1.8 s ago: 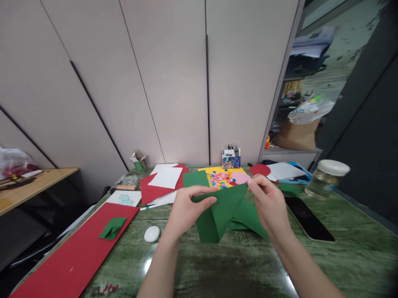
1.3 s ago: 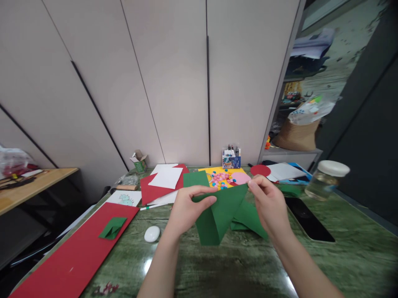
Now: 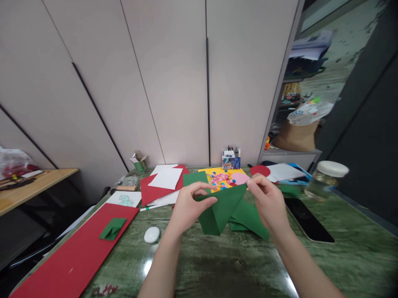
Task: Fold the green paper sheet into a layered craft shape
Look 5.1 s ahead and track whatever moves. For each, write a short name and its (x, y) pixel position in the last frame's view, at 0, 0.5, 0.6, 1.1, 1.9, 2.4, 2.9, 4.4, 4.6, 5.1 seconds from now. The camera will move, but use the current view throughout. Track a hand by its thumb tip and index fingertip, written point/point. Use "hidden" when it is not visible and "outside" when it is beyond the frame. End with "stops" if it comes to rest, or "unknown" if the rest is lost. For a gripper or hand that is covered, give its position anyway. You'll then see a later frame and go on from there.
folded green paper sheet: (220, 208) (220, 210) (220, 210) (221, 212) (222, 209) (220, 211) (221, 206) (226, 199) (228, 196) (227, 195)
left hand: (216, 199)/(215, 191) (216, 202)/(222, 203) (216, 203)/(222, 203) (217, 204)/(223, 199) (218, 202)/(226, 196) (215, 205)/(221, 203) (216, 201)/(218, 190) (219, 194)/(219, 183) stops
right hand: (248, 182)/(250, 190) (246, 182)/(248, 191) (246, 182)/(248, 191) (245, 182)/(248, 191) (237, 186)/(248, 198) (235, 188)/(248, 201) (238, 186)/(248, 199) (239, 189)/(243, 200) (236, 191)/(246, 202) (232, 193)/(244, 204)

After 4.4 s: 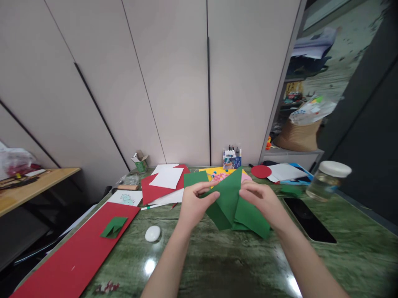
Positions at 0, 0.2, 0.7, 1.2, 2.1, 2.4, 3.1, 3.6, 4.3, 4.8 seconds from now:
folded green paper sheet: (226, 199) (228, 196) (226, 195) (222, 197) (216, 194) (215, 194) (214, 192) (213, 190) (226, 200) (226, 203)
left hand: (219, 193)/(218, 183) (219, 193)/(219, 183) (218, 192)/(218, 182) (215, 189)/(213, 180) (210, 187)/(207, 177) (209, 185)/(206, 176) (207, 184)/(202, 174) (204, 182)/(199, 173) (221, 193)/(220, 183) (222, 196)/(222, 186)
right hand: (239, 188)/(242, 200) (235, 190)/(245, 202) (232, 192)/(244, 204) (229, 194)/(238, 204) (225, 198)/(235, 207) (225, 198)/(233, 207) (224, 201)/(234, 210) (225, 202)/(236, 210) (234, 185)/(240, 196) (240, 183)/(247, 195)

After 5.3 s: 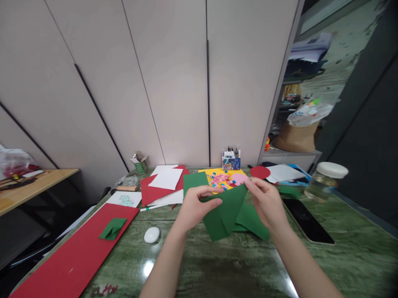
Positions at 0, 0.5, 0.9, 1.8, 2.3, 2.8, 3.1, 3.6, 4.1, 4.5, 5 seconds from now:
folded green paper sheet: (225, 209) (225, 212) (224, 213) (228, 231) (230, 228) (229, 220) (227, 216) (225, 210) (221, 203) (217, 199) (215, 195)
left hand: (221, 200)/(223, 191) (221, 200)/(223, 190) (221, 200)/(223, 191) (225, 222)/(236, 203) (224, 217)/(236, 197) (222, 212)/(231, 192) (220, 210)/(229, 188) (218, 204)/(222, 181) (215, 198)/(216, 176) (212, 195)/(211, 174) (207, 190)/(204, 170)
right hand: (245, 182)/(249, 193) (245, 180)/(243, 184) (245, 180)/(246, 181) (237, 183)/(238, 189) (237, 183)/(242, 195) (236, 184)/(242, 198) (232, 187)/(242, 199) (230, 188)/(240, 201) (228, 193)/(241, 204) (228, 195)/(243, 205) (229, 196)/(240, 206)

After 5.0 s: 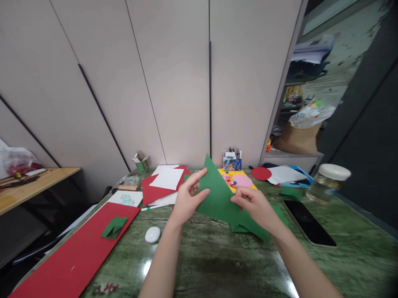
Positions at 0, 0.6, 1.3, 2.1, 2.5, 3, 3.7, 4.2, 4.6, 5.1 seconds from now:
folded green paper sheet: (216, 195) (216, 195) (216, 193) (218, 186) (220, 193) (218, 194) (226, 198) (230, 190) (228, 200) (231, 204)
left hand: (209, 190)/(205, 170) (208, 189)/(204, 169) (212, 195)/(212, 180) (214, 193)/(216, 184) (215, 191)/(214, 186) (209, 185)/(209, 191) (206, 184)/(208, 181) (221, 193)/(220, 185) (224, 192)/(222, 191) (228, 196)/(224, 193)
right hand: (230, 196)/(241, 207) (230, 195)/(244, 205) (230, 197)/(227, 189) (233, 191)/(231, 183) (233, 192)/(231, 189) (236, 192)/(239, 197) (232, 194)/(234, 197) (237, 187)/(238, 189) (231, 192)/(232, 193) (232, 190)/(246, 201)

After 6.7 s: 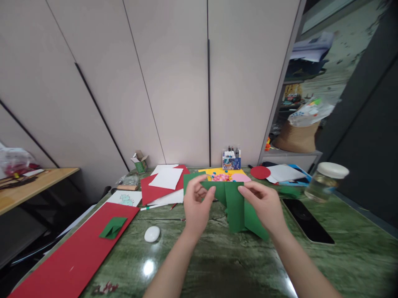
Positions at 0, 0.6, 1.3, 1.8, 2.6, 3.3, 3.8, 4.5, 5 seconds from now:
folded green paper sheet: (231, 199) (235, 199) (236, 198) (234, 196) (228, 190) (225, 187) (235, 199) stops
left hand: (215, 188)/(209, 176) (224, 193)/(224, 183) (228, 198)/(226, 182) (227, 196)/(222, 177) (223, 193)/(220, 179) (219, 190)/(214, 175) (230, 203)/(232, 187) stops
right hand: (238, 187)/(240, 194) (236, 188)/(238, 196) (238, 187)/(238, 193) (236, 188)/(239, 195) (231, 194)/(238, 199) (231, 198)/(235, 203) (244, 183)/(244, 190) (242, 186)/(246, 195) (242, 187)/(248, 198)

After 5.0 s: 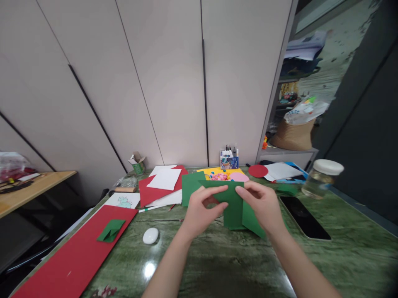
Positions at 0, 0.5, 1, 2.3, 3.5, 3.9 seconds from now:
right hand: (237, 187)/(243, 198) (238, 186)/(242, 196) (239, 186)/(244, 197) (237, 187)/(243, 198) (249, 179)/(240, 192) (236, 188)/(240, 198)

